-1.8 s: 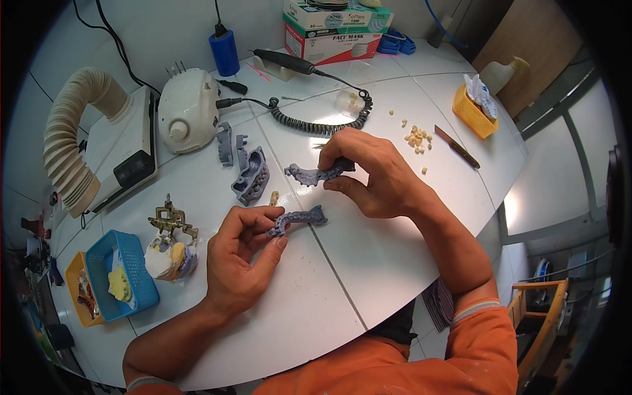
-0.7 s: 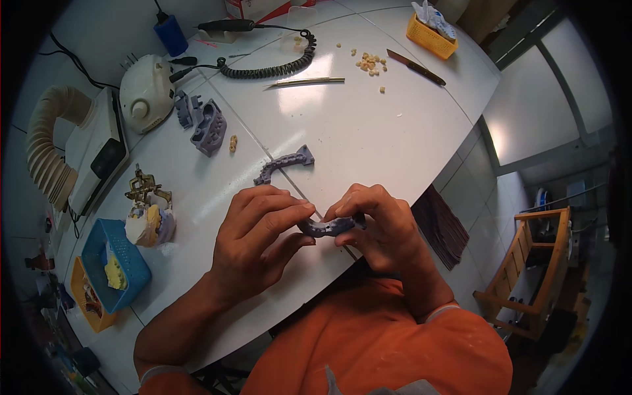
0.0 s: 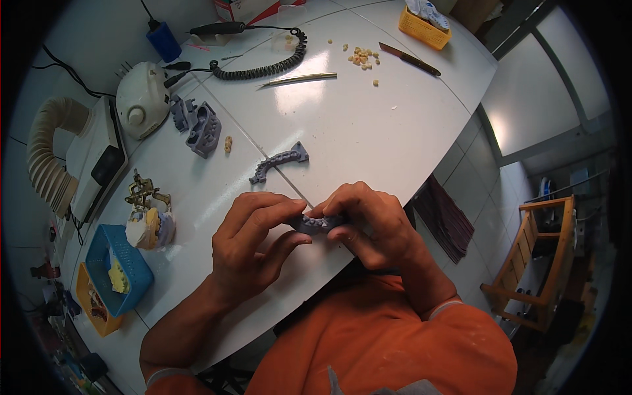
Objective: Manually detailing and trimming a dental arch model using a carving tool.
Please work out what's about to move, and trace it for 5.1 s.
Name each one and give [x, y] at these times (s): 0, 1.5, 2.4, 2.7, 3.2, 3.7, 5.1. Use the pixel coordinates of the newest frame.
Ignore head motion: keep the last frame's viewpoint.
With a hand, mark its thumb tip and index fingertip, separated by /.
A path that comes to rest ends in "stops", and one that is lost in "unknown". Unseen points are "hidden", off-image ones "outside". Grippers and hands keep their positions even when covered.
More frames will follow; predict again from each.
grey dental arch model with hollow base: [318, 224] [305, 207] [311, 207] stops
silver metal carving knife: [300, 79] [301, 80] [370, 231] [365, 243] stops
left hand: [307, 238]/[301, 205] [300, 229]/[288, 209] [305, 235]/[299, 212] [303, 239]/[296, 217] [303, 238]/[296, 217] [304, 238]/[298, 216] [305, 239]/[295, 222]
right hand: [325, 234]/[328, 209] [320, 75]/[316, 74] [364, 234]/[358, 226] [348, 244]/[351, 236] [344, 240]/[348, 232] stops

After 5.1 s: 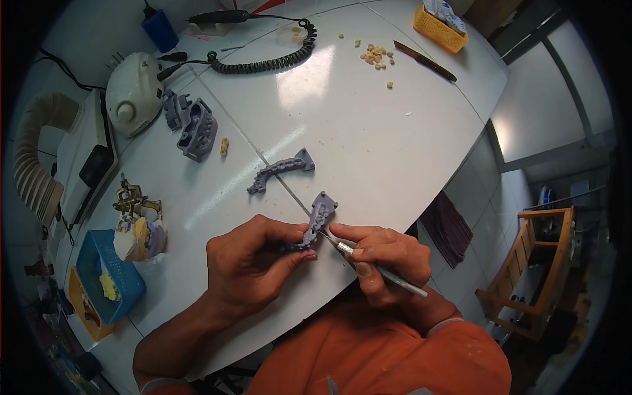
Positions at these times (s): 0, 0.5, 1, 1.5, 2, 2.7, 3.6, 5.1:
silver metal carving knife: [375, 266] [371, 266] [369, 266] [369, 262] [373, 265] [373, 263] [364, 273] [364, 272]
right hand: [352, 256]/[353, 252] [348, 258]/[351, 254] [347, 256]/[348, 252] [350, 255]/[348, 250] [354, 260]/[356, 253] [351, 259]/[348, 248] [342, 268]/[337, 254] [339, 258]/[340, 249]

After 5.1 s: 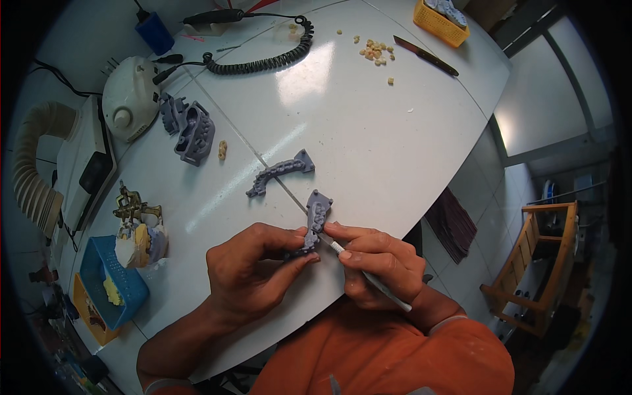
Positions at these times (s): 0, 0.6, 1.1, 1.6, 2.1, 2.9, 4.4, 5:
silver metal carving knife: [366, 274] [365, 272] [373, 270] [375, 266] [374, 268] [378, 269] [375, 269] [373, 268]
right hand: [341, 260]/[341, 251] [344, 259]/[341, 254] [352, 266]/[355, 258] [351, 263]/[351, 251] [350, 262]/[351, 252] [354, 262]/[357, 255] [354, 260]/[355, 256] [353, 257]/[351, 255]

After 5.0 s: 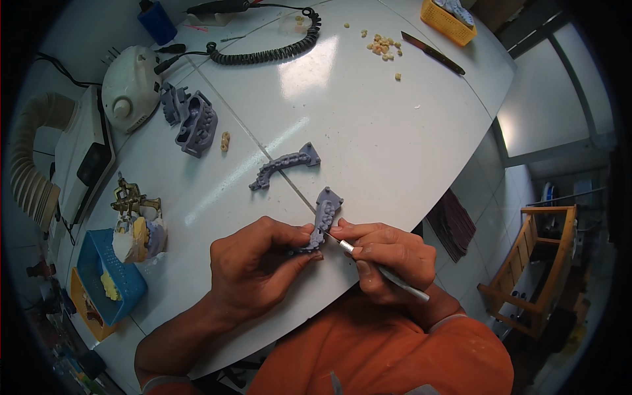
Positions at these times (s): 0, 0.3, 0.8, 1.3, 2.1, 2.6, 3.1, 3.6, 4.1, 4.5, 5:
silver metal carving knife: [377, 266] [378, 265] [377, 265] [378, 263] [372, 272] [370, 271] [367, 272] [370, 267] [367, 271] [365, 270] [382, 266]

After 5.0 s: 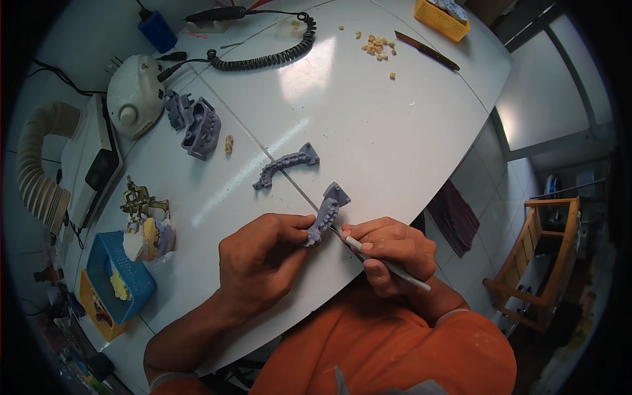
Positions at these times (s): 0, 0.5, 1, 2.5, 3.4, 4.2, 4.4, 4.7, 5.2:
grey dental arch model with hollow base: [325, 215] [319, 212] [318, 211] [306, 224] [306, 228] stops
silver metal carving knife: [381, 259] [387, 254] [385, 255] [386, 236] [379, 245] [376, 256] [380, 250] [379, 256] [396, 224]
left hand: [307, 246]/[297, 237] [306, 245]/[293, 234] [306, 243]/[293, 231] [307, 233]/[298, 207] [305, 235]/[298, 213] stops
right hand: [358, 260]/[365, 247] [373, 268]/[371, 242] [371, 266]/[370, 243] [340, 246]/[344, 221] [331, 251]/[336, 230] [335, 261]/[354, 239] [335, 258]/[348, 240] [338, 263]/[355, 243] [365, 225]/[359, 211]

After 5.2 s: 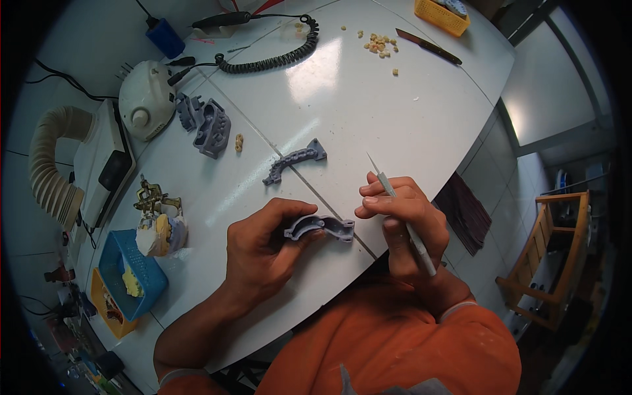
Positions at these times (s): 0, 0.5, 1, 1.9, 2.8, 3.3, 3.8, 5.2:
grey dental arch model with hollow base: [319, 225] [328, 217] [291, 205] [288, 201] [290, 201] [288, 202] [293, 205] [297, 205]
silver metal carving knife: [403, 215] [374, 205] [417, 220] [392, 239] [402, 224] [400, 227] [397, 229] [405, 216]
left hand: [317, 233]/[310, 210] [320, 238]/[314, 217] [307, 229]/[267, 152] [302, 224]/[267, 153] [310, 229]/[274, 153] [308, 227]/[273, 154] [310, 230]/[280, 159] [313, 230]/[286, 165]
right hand: [373, 217]/[366, 202] [353, 214]/[339, 198] [400, 227]/[387, 202] [358, 230]/[351, 216] [358, 235]/[353, 215] [351, 234]/[348, 220] [345, 232]/[345, 223] [355, 227]/[355, 218]

